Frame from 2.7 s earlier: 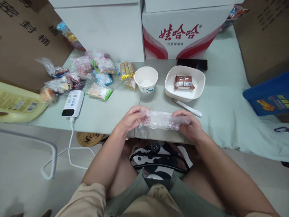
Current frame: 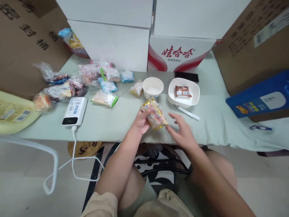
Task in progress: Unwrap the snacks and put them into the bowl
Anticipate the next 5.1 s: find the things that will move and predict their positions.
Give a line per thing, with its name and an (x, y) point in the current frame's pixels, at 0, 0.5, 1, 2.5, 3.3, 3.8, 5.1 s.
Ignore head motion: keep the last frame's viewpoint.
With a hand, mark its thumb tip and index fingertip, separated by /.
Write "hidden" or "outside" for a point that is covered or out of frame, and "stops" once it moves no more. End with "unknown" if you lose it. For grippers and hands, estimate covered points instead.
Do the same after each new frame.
bunch of yellow snack bars: (154, 115) (153, 110) (149, 111) (155, 117) (182, 111) (183, 97) (181, 98)
clear plastic wrap: (154, 114) (154, 111) (151, 111) (154, 123) (152, 122) (155, 119) (160, 123)
white utility knife: (187, 113) (171, 111) (185, 117) (188, 122) stops
left hand: (155, 108)/(153, 106) (156, 111)/(146, 102) (149, 108)/(142, 101) (139, 117)/(136, 116) (130, 117)/(127, 112) (133, 116)/(129, 110) (135, 112)/(134, 108)
right hand: (167, 124)/(168, 112) (175, 119)/(172, 124) (190, 124)/(188, 121) (165, 121)/(165, 113) (172, 114)/(171, 108) (181, 97)/(181, 91) (178, 115)/(180, 115)

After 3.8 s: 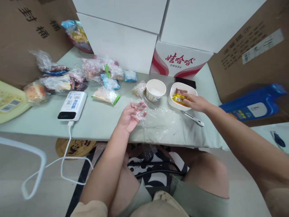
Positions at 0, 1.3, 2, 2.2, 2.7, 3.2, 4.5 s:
clear plastic wrap: (157, 119) (160, 124) (157, 120) (156, 123) (159, 129) (153, 127) (159, 123)
left hand: (137, 114)/(133, 108) (140, 110)/(137, 107) (135, 110)/(139, 108) (131, 110)/(137, 107) (138, 118)/(139, 117) (142, 115)/(140, 111) (143, 112)/(145, 113)
right hand: (181, 100)/(180, 95) (179, 117)/(180, 116) (179, 124)/(178, 116) (177, 129)/(175, 120) (176, 135)/(171, 126) (154, 124)/(153, 120) (163, 117)/(165, 115)

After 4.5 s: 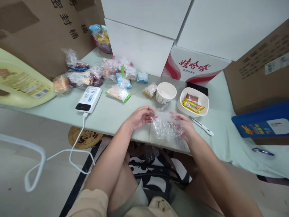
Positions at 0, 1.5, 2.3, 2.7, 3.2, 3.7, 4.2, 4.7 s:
clear plastic wrap: (166, 125) (173, 126) (178, 117) (178, 97) (167, 92) stops
white utility knife: (202, 126) (202, 126) (202, 126) (202, 126) (202, 126) (198, 123) (194, 119) (202, 121)
gold snack packet: (150, 90) (150, 90) (150, 90) (150, 90) (150, 90) (149, 87) (174, 113) (171, 108)
clear plastic wrap: (151, 90) (151, 90) (151, 90) (151, 90) (151, 90) (150, 87) (174, 113) (171, 108)
left hand: (152, 113)/(153, 114) (172, 118)/(169, 122) (180, 122)/(177, 115) (164, 105)/(159, 102) (146, 104)/(146, 105) (140, 100)/(140, 104) (174, 117)/(171, 110) (171, 111)/(165, 100)
right hand: (171, 120)/(173, 119) (190, 118)/(184, 126) (180, 122)/(178, 121) (175, 100)/(179, 99) (156, 84)/(160, 82) (145, 96)/(147, 77) (196, 122)/(195, 117) (207, 125)/(202, 127)

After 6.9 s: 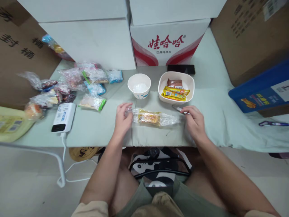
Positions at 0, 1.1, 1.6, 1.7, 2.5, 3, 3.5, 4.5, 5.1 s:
gold snack packet: (149, 118) (153, 124) (174, 112) (178, 92) (164, 83) stops
clear plastic wrap: (156, 118) (154, 133) (152, 127) (153, 127) (141, 127) (140, 124) (150, 124) (152, 119) (147, 118)
left hand: (134, 113)/(132, 104) (146, 129)/(146, 121) (137, 111)/(138, 111) (137, 111)/(139, 112) (133, 115)/(132, 106) (104, 106)/(104, 105) (135, 136)/(137, 121) (130, 123)/(127, 122) (121, 109)/(121, 113)
right hand: (184, 115)/(178, 114) (163, 127)/(157, 116) (169, 115)/(172, 99) (172, 91)/(180, 80) (163, 93)/(162, 94) (161, 132)/(157, 120) (166, 136)/(163, 123) (183, 114)/(183, 116) (173, 117)/(174, 116)

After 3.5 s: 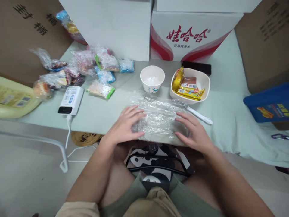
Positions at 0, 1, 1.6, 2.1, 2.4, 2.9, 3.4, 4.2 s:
clear plastic wrap: (158, 119) (161, 113) (155, 112) (158, 130) (165, 136) (157, 126) (157, 118) (161, 117)
left hand: (142, 128)/(145, 114) (139, 115)/(134, 113) (129, 99)/(129, 103) (137, 108)/(138, 100) (157, 121)/(156, 109) (154, 113)/(155, 114) (150, 109)/(148, 106) (158, 111)/(154, 109)
right hand: (173, 133)/(171, 120) (195, 114)/(194, 115) (182, 115)/(183, 115) (181, 140)/(174, 123) (169, 133)/(167, 120) (168, 123)/(164, 121) (171, 123)/(172, 116) (174, 116)/(171, 112)

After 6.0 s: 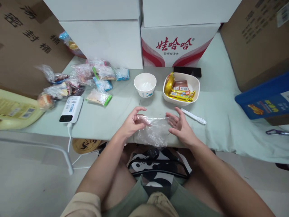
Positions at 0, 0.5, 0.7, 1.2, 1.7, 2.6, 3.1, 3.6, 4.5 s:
clear plastic wrap: (154, 130) (159, 120) (161, 119) (160, 126) (167, 111) (165, 88) (143, 88) (144, 85) (144, 85)
wrapped green-edged snack packet: (99, 97) (99, 97) (99, 97) (99, 97) (99, 97) (99, 97) (99, 97) (100, 103) (151, 107)
left hand: (148, 126)/(146, 111) (153, 121)/(151, 116) (153, 119)/(153, 117) (148, 121)/(148, 122) (147, 115)/(144, 115) (147, 113)/(145, 107) (140, 121)/(147, 119) unknown
right hand: (167, 129)/(171, 109) (165, 121)/(166, 119) (166, 121)/(168, 122) (174, 122)/(171, 128) (175, 118)/(181, 116) (155, 96)/(158, 96) (127, 73)/(130, 74) (103, 113)/(98, 105) (187, 118)/(187, 112)

